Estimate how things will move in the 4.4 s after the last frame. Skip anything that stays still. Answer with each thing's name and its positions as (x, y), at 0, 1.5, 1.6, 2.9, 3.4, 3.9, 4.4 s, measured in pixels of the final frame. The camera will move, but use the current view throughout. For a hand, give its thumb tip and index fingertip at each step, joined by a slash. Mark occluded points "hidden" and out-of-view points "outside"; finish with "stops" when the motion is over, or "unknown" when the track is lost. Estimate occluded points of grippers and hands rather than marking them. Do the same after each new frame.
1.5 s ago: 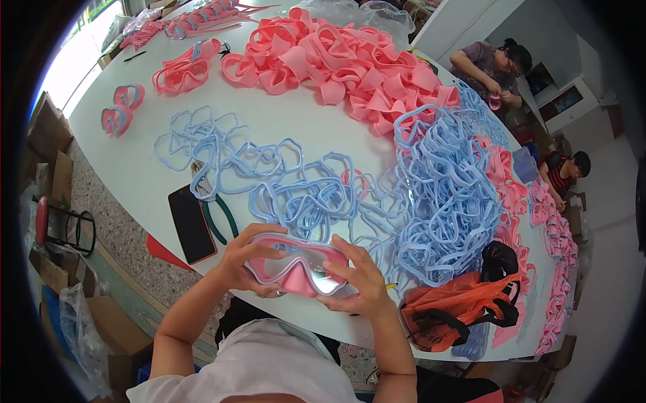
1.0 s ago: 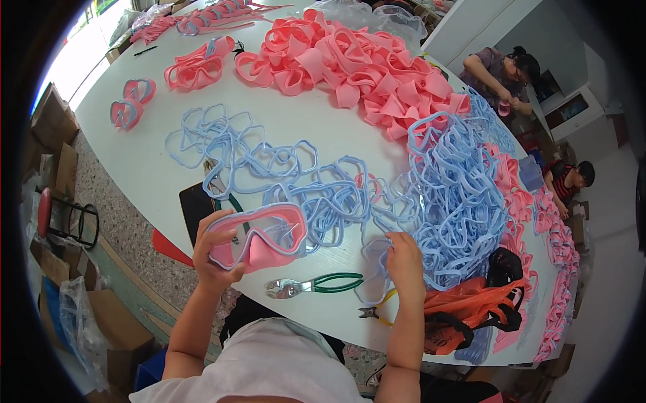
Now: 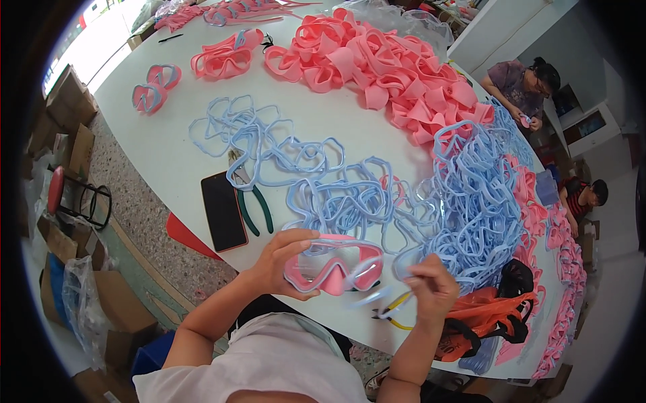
pink diving mask: (334, 266) (356, 271) (356, 271) (344, 232) (332, 216) (312, 212) (349, 237)
light blue mask frame: (389, 281) (357, 282) (357, 282) (345, 243) (331, 228) (313, 222) (349, 246)
green-handled slip-joint pliers: (328, 283) (328, 283) (328, 283) (328, 283) (329, 280) (374, 266) (415, 246)
left hand: (318, 286)/(309, 240) (341, 289)/(353, 267) (341, 288)/(354, 268) (320, 251)/(329, 236) (298, 234)/(305, 216) (280, 226)/(286, 210) (325, 251)/(337, 233)
right hand: (402, 280)/(409, 268) (365, 289)/(372, 271) (365, 289)/(372, 271) (376, 286)/(381, 265) (348, 278)/(348, 270) (398, 278)/(396, 256) (444, 241)/(448, 215)

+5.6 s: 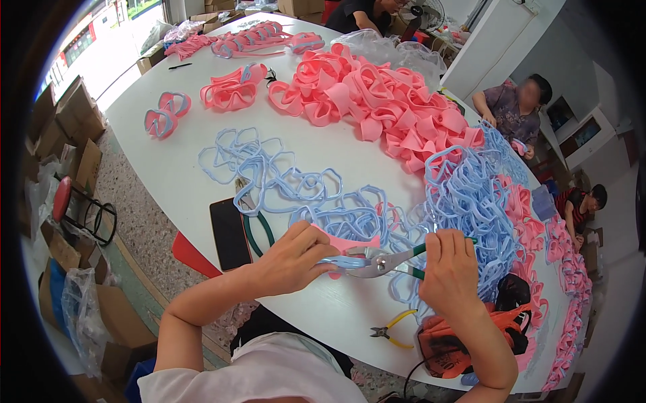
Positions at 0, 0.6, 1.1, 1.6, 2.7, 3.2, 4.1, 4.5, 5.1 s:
pink diving mask: hidden (345, 252) (345, 257) (343, 249) (347, 255) (343, 258) (345, 252) (339, 235) (336, 232)
light blue mask frame: hidden (344, 260) (345, 265) (344, 260) (347, 260) (343, 258) (345, 249) (341, 234) (337, 231)
green-handled slip-joint pliers: (398, 261) (408, 259) (396, 262) (403, 257) (422, 257) (427, 249) (432, 240) (415, 256) (417, 254)
right hand: (431, 256)/(431, 243) (439, 250)/(440, 237) (429, 250)/(432, 242) (436, 247)/(437, 235) (450, 243)/(453, 237) (459, 244)/(463, 225) (452, 251)/(453, 233) (431, 275)/(434, 247) (437, 273)/(441, 245)

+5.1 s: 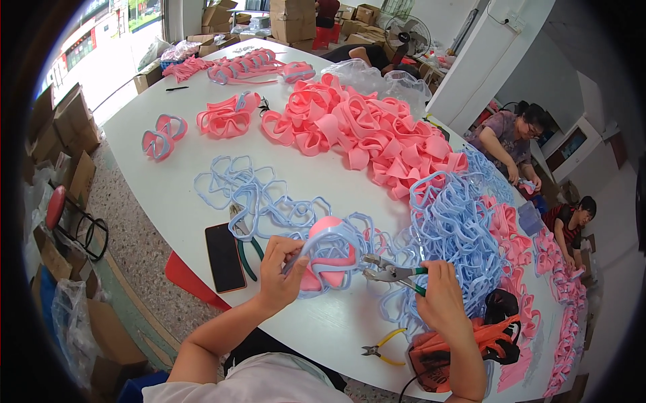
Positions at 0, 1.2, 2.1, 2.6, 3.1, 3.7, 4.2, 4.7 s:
pink diving mask: (325, 256) (336, 252) (353, 265) (353, 266) (340, 284) (345, 287) (335, 271) (351, 264)
light blue mask frame: (326, 255) (337, 250) (355, 265) (354, 268) (340, 283) (343, 285) (326, 280) (349, 283)
green-handled slip-joint pliers: (402, 274) (333, 322) stops
left hand: (308, 258)/(300, 248) (308, 239)/(316, 238) (333, 269)/(328, 258) (337, 277)/(327, 257) (344, 286)/(350, 268) (348, 276)/(348, 261) (306, 272)/(307, 255) (343, 285)/(345, 269)
right hand: (422, 291)/(425, 265) (348, 333)/(355, 317) (355, 268)/(374, 252) (375, 272)/(381, 258) (353, 288)/(355, 275) (358, 275)/(358, 265) (342, 302)/(355, 286) (349, 288)/(358, 275)

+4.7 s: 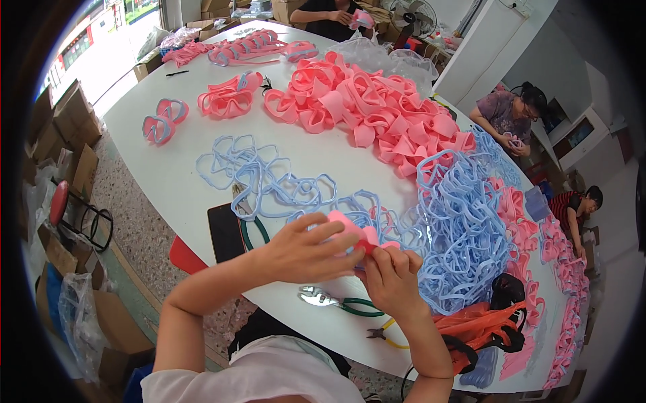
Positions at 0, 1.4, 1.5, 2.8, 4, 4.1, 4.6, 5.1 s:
pink diving mask: (358, 243) (363, 234) (360, 232) (328, 215) (331, 211) (330, 210) (338, 215) (326, 188)
light blue mask frame: (356, 262) (366, 243) (363, 239) (330, 224) (335, 214) (335, 213) (343, 226) (333, 190)
green-handled slip-joint pliers: (339, 302) (339, 302) (339, 302) (402, 236) (409, 219) (408, 214) (395, 213) (404, 185)
left hand: (350, 264)/(352, 247) (355, 248)/(358, 237) (352, 246)/(355, 234) (316, 234)/(317, 218) (324, 226)/(321, 212) (324, 226)/(322, 213) (330, 229)/(331, 216) (322, 203)/(316, 193)
right hand: (356, 268)/(366, 254) (386, 260)/(400, 242) (383, 269)/(396, 250) (432, 246)/(427, 222) (436, 224)/(436, 210) (437, 218)/(439, 200) (418, 201)/(422, 189) (435, 191)/(434, 173)

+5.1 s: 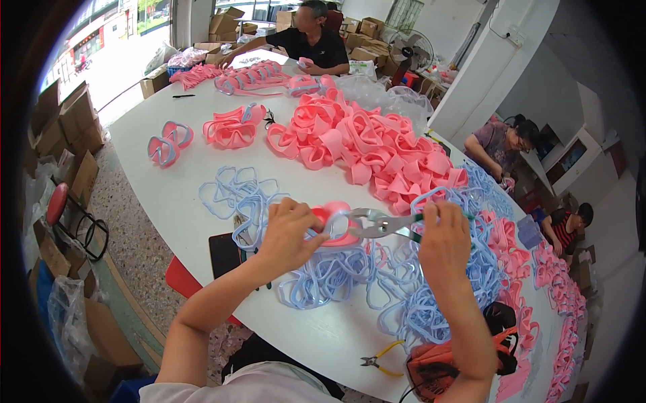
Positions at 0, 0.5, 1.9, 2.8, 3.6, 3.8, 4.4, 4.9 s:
pink diving mask: (328, 225) (329, 201) (341, 244) (323, 222) (345, 287) (360, 275) (351, 280) (355, 261)
light blue mask frame: (334, 227) (335, 204) (339, 247) (322, 226) (342, 287) (358, 274) (352, 278) (356, 261)
green-handled slip-joint pliers: (401, 225) (384, 235) (393, 249) (385, 289) (338, 325) stops
left hand: (324, 239)/(318, 229) (328, 218)/(316, 211) (329, 246)/(334, 232) (303, 213)/(307, 205) (350, 266)/(358, 259) (358, 255)/(364, 235) (346, 252)/(355, 234) (355, 264)/(360, 249)
right hand: (429, 229)/(429, 212) (398, 262)/(400, 237) (425, 249)/(426, 236) (401, 297)/(409, 288) (365, 274)/(366, 269) (376, 265)/(374, 267) (384, 283)/(374, 272) (382, 266)/(386, 254)

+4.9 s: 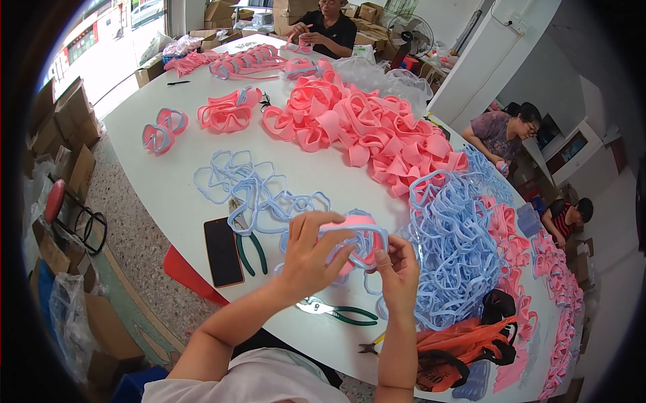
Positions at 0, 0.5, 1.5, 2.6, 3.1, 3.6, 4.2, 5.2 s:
pink diving mask: (350, 244) (348, 226) (360, 235) (364, 251) (361, 251) (367, 266) (521, 254) hidden
light blue mask frame: (351, 244) (346, 228) (358, 238) (364, 249) (361, 251) (365, 269) (528, 254) hidden
left hand: (351, 248)/(356, 231) (349, 253)/(345, 245) (329, 238)/(322, 209) (322, 221)/(331, 222) (325, 222)/(331, 223) (336, 249)/(334, 245) (290, 233)/(287, 212) (288, 241)/(295, 232)
right hand: (379, 249)/(383, 237) (366, 261)/(384, 250) (388, 272)/(399, 255) (414, 247)/(403, 249) (422, 247)/(401, 246) (399, 260)/(405, 265) (532, 265)/(542, 264) (383, 251)/(383, 240)

